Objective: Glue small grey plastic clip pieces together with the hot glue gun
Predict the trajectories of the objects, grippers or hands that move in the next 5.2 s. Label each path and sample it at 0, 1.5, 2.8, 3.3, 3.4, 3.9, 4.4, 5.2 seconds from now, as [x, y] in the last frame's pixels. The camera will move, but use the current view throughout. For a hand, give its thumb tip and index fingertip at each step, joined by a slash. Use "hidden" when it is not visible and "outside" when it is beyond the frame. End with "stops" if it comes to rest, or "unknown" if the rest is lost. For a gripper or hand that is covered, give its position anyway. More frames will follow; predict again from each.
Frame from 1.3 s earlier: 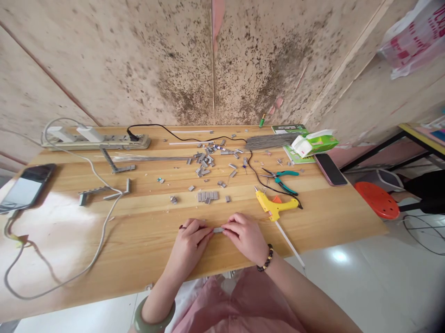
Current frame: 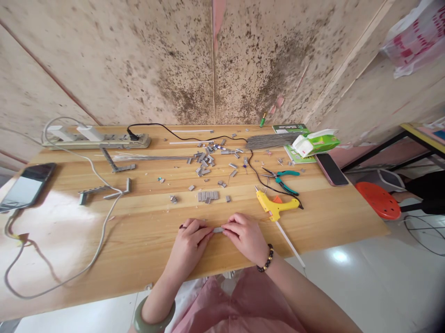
grey plastic strip: [216, 230] [210, 231] [215, 230] [203, 219] [202, 220] [199, 219] [200, 220] [193, 219]
left hand: [211, 232]/[215, 231] [191, 223]/[195, 211] [211, 232]/[213, 228] [199, 226]/[202, 221] [198, 226]/[201, 221] [195, 224]/[197, 221] [194, 224]/[197, 218] [187, 224]/[187, 212]
right hand: [224, 231]/[221, 229] [227, 225]/[222, 221] [225, 226]/[223, 222] [232, 220]/[224, 218] stops

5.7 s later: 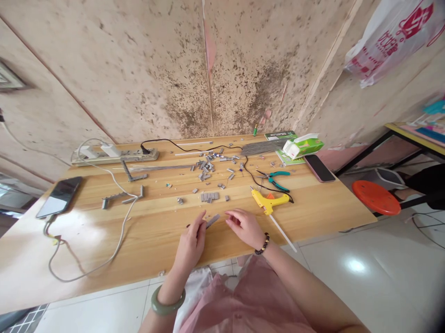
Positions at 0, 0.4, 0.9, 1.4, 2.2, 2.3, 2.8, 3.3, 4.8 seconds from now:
grey plastic strip: [211, 221] [211, 219] [207, 215] [186, 211] [201, 198] [202, 198] [204, 197] [201, 187] [200, 188]
yellow hot glue gun: [266, 202] [266, 202] [266, 202] [263, 202] [235, 174] [230, 171] [233, 172] [238, 168] [228, 186]
left hand: [203, 225]/[205, 213] [204, 226]/[204, 212] [202, 224]/[203, 211] [191, 213]/[188, 206] [206, 199]/[210, 193] [206, 200]/[210, 193] [206, 200]/[210, 192] [203, 195]/[205, 189] [201, 194]/[201, 192]
right hand: [227, 220]/[223, 215] [227, 221]/[224, 216] [237, 222]/[230, 216] [280, 206]/[266, 197] [232, 181]/[235, 187] [226, 179]/[228, 184] [229, 178]/[228, 180] [233, 174]/[231, 177] [227, 193]/[229, 199]

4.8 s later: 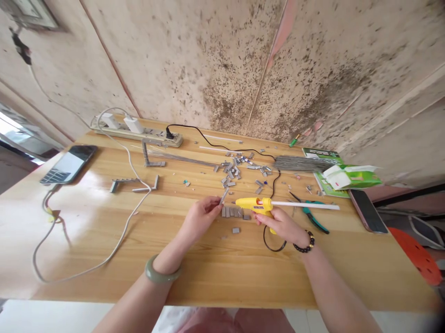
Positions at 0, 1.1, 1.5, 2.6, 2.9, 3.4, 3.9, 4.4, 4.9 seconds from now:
yellow hot glue gun: [257, 205] [253, 218] stops
right hand: [257, 215]/[256, 221] [255, 228]/[249, 225] stops

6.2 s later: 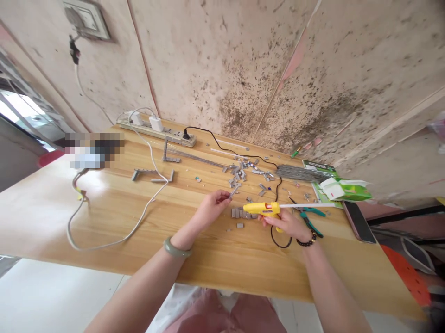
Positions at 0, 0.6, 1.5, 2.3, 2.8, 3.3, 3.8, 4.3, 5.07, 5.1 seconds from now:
grey plastic strip: [234, 191] [233, 189] [240, 202] stops
yellow hot glue gun: [265, 210] [281, 230] [286, 234] stops
left hand: [232, 200]/[231, 197] [234, 199]/[232, 195] [237, 208]/[239, 202] [232, 216]/[231, 211] stops
right hand: [265, 219]/[261, 221] [294, 238]/[283, 223] [236, 211]/[234, 209] stops

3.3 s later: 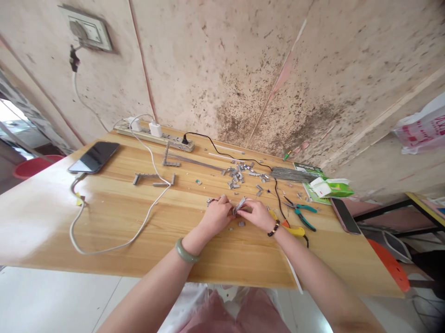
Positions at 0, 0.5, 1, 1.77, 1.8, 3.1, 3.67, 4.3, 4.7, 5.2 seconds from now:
grey plastic strip: [240, 204] [240, 205] [239, 205] [239, 205] [239, 205] [238, 204] [235, 204] [231, 200] [226, 196] [226, 194]
left hand: [233, 216]/[232, 211] [233, 216]/[232, 211] [233, 216]/[232, 212] [233, 216]/[232, 212] [233, 216]/[232, 212] [232, 217]/[232, 211] [230, 214]/[232, 210] [227, 210]/[228, 207] [225, 206]/[224, 204] [225, 203]/[224, 201]
right hand: [238, 212]/[237, 211] [238, 212]/[237, 211] [238, 212]/[236, 211] [238, 212]/[236, 212] [238, 212]/[236, 212] [297, 233]/[292, 229] [317, 255]/[309, 258] stops

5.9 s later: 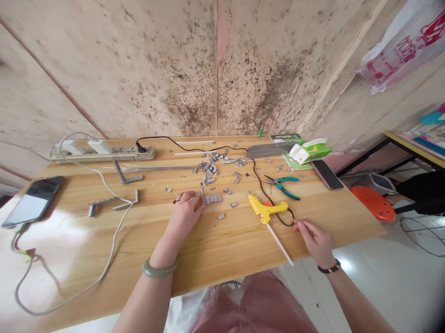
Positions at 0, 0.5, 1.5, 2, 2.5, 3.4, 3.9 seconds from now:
left hand: [202, 204]/[201, 200] [201, 203]/[199, 196] [203, 206]/[202, 187] [203, 204]/[200, 186] [185, 198]/[183, 186] [183, 191]/[182, 189] [181, 189]/[179, 186]
right hand: [300, 225]/[296, 230] [300, 225]/[297, 231] [297, 227]/[304, 241] stops

